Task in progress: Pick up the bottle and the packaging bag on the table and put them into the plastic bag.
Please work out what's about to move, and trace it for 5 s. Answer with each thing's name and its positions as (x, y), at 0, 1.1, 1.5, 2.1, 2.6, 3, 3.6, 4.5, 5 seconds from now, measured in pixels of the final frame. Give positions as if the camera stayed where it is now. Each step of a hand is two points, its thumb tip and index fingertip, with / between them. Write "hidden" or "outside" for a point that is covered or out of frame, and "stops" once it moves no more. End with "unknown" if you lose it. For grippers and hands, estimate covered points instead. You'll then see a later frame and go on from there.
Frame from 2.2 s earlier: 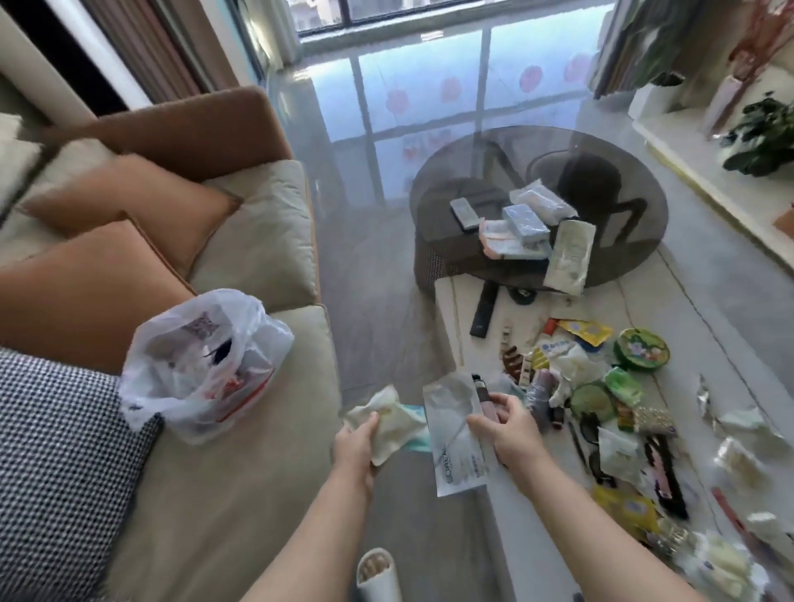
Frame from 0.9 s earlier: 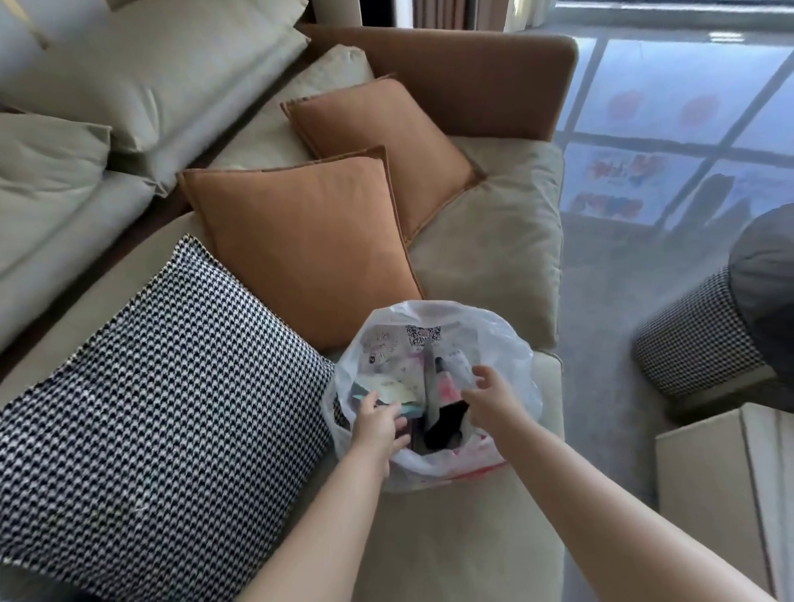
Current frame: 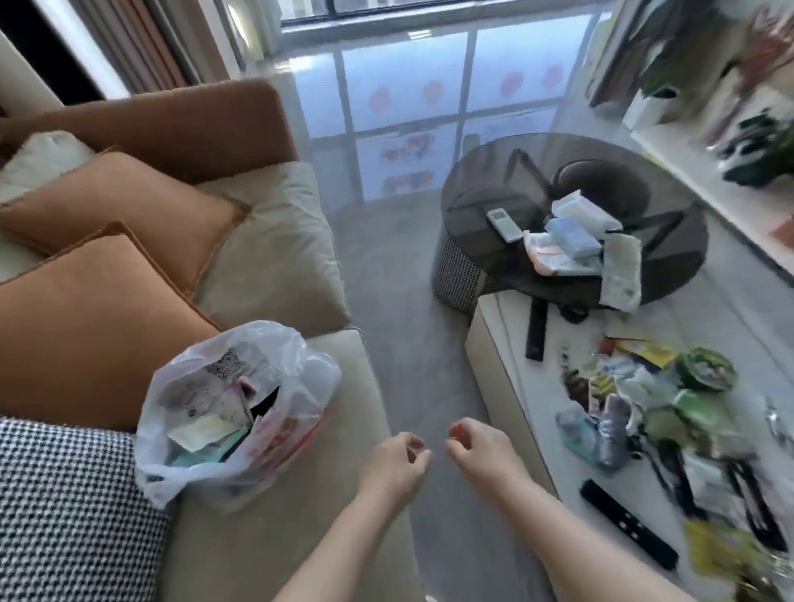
left hand: (429, 446)/(424, 442) outside outside outside outside outside outside outside outside
right hand: (447, 435)/(449, 431) outside outside outside outside outside outside outside outside

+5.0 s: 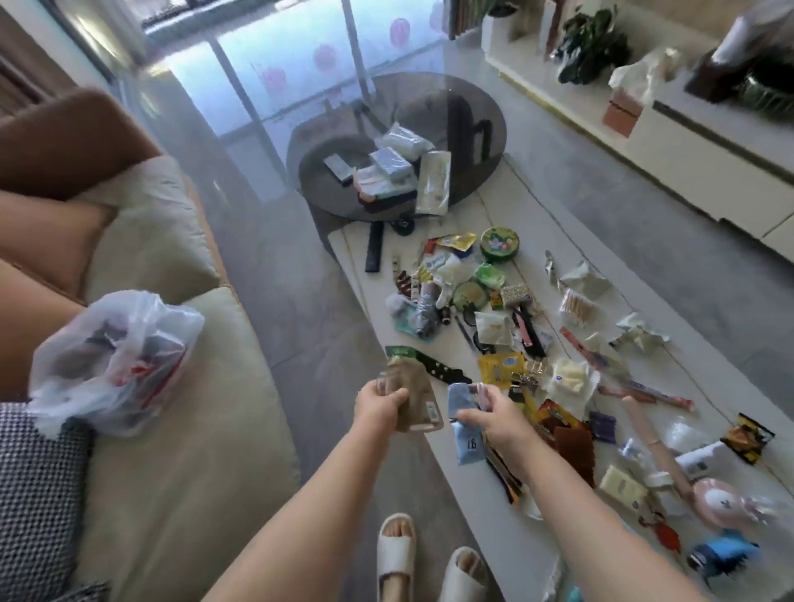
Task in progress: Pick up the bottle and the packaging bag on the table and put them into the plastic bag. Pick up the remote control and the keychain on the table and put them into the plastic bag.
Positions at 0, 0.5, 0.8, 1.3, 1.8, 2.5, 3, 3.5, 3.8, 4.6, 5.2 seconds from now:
brown pouch with green top: (413, 392) (209, 363) (94, 360) (23, 383) (78, 370) (84, 368) (94, 374) stops
light blue tube with black cap: (465, 421) (230, 353) (88, 342) (19, 320) (75, 322) (80, 310) (89, 306) hidden hidden hidden hidden
left hand: (406, 395)/(402, 390) (189, 384)/(193, 364) (63, 389)/(61, 362) outside (53, 368)/(41, 373) (78, 362)/(69, 363) (147, 325)/(155, 324) (275, 310)/(280, 315) (381, 339)/(383, 342) (454, 377)/(460, 364) (447, 371)/(450, 362)
right hand: (456, 419)/(460, 398) (246, 350)/(245, 341) (130, 344)/(115, 338) (52, 328)/(45, 321) (94, 328)/(101, 321) (110, 332)/(116, 320) (172, 316)/(180, 315) (305, 310)/(309, 310) (420, 343)/(421, 342) (515, 412)/(525, 406) (510, 404)/(525, 401)

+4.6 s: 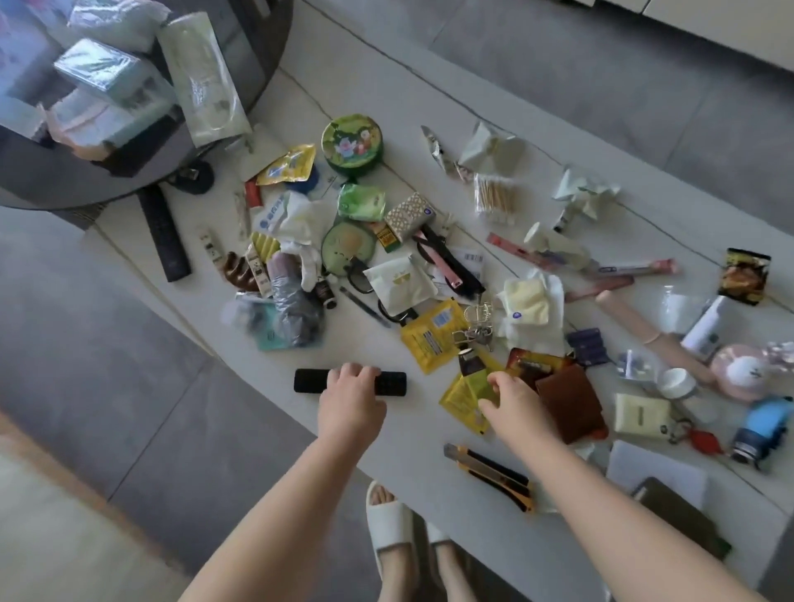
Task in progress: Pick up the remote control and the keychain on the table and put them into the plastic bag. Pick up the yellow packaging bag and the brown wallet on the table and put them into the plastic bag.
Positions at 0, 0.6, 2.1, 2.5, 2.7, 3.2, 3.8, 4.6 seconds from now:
black remote with colored buttons: (350, 382) (350, 378) (257, 437) outside outside outside outside outside
yellow strap keychain with metal clip: (475, 372) (471, 368) (419, 283) (34, 405) outside outside outside outside
left hand: (375, 394)/(375, 364) (363, 376)/(361, 358) (278, 400)/(282, 392) outside outside outside outside outside
right hand: (481, 395)/(487, 373) (467, 380)/(484, 364) (394, 303)/(411, 315) (89, 425)/(77, 425) outside outside outside outside

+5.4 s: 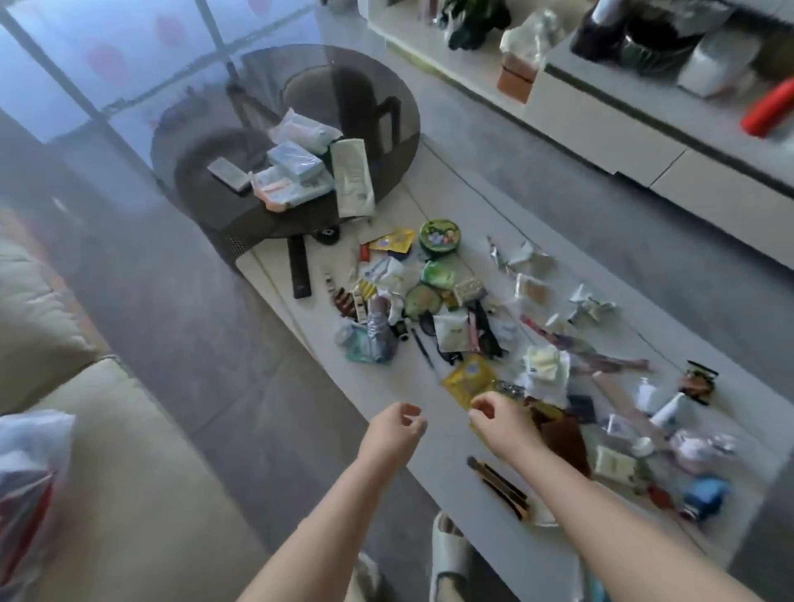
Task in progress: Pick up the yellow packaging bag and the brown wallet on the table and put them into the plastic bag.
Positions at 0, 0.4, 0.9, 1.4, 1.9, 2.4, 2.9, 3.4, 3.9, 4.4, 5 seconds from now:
yellow sachet: (490, 429) (490, 429) (486, 427) (484, 430) (496, 395) (496, 399) (476, 376) hidden hidden hidden hidden
yellow sachet: (470, 380) (470, 380) (470, 380) (470, 380) (464, 376) (467, 378) (471, 385) (331, 385) (20, 485) outside outside
brown leather wallet: (566, 443) (566, 443) (558, 434) (556, 430) (558, 407) (558, 407) (533, 391) (391, 364) (79, 426) outside outside
left hand: (423, 420)/(422, 414) (495, 430)/(489, 425) (493, 416)/(487, 402) (495, 421)/(485, 415) (504, 390)/(497, 377) (501, 395)/(496, 388) (476, 387)/(467, 383) (338, 389)/(342, 383) (74, 493)/(58, 483) outside outside
right hand: (471, 409)/(470, 404) (550, 438)/(549, 434) (553, 443)/(578, 427) (548, 431)/(573, 431) (553, 413)/(575, 398) (553, 412)/(570, 407) (523, 387)/(531, 378) (395, 365)/(396, 348) (137, 400)/(145, 392) outside outside

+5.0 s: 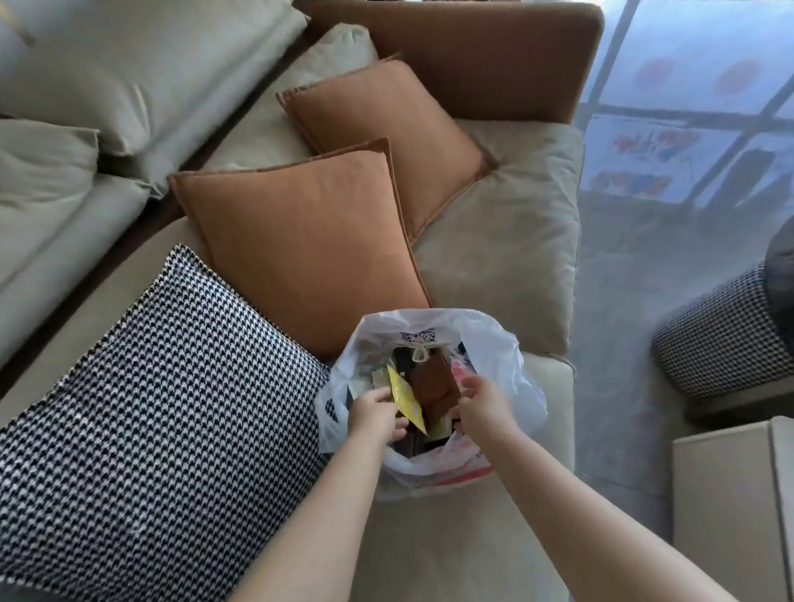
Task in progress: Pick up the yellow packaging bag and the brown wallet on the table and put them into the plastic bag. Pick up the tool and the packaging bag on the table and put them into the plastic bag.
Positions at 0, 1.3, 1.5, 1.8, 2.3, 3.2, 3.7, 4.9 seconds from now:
brown leather wallet: (434, 384) (433, 363) stops
left hand: (390, 407)/(391, 388) outside outside unknown
right hand: (467, 406)/(458, 379) outside outside unknown

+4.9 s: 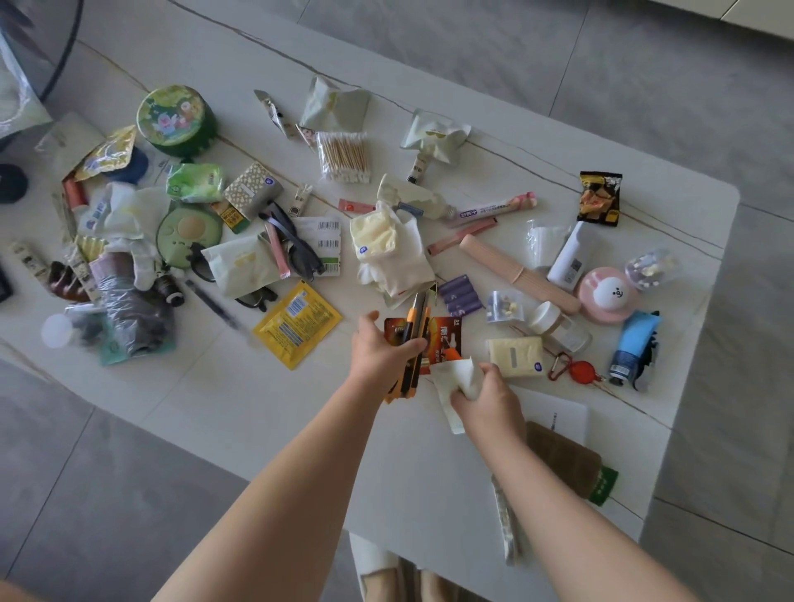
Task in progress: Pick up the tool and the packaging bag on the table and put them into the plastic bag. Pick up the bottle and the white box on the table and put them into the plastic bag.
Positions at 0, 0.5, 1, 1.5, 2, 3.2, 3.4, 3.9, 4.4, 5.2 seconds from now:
black and orange utility knife: (411, 346) (333, 387) outside hidden hidden outside outside outside outside hidden
white packet with gold print: (455, 389) (409, 399) outside hidden hidden outside outside outside outside hidden
red and gold battery pack: (431, 343) (346, 385) hidden hidden hidden outside outside outside hidden hidden
left hand: (429, 339)/(382, 311) (336, 380)/(315, 373) unknown
right hand: (455, 388)/(474, 365) (409, 369)/(420, 382) unknown

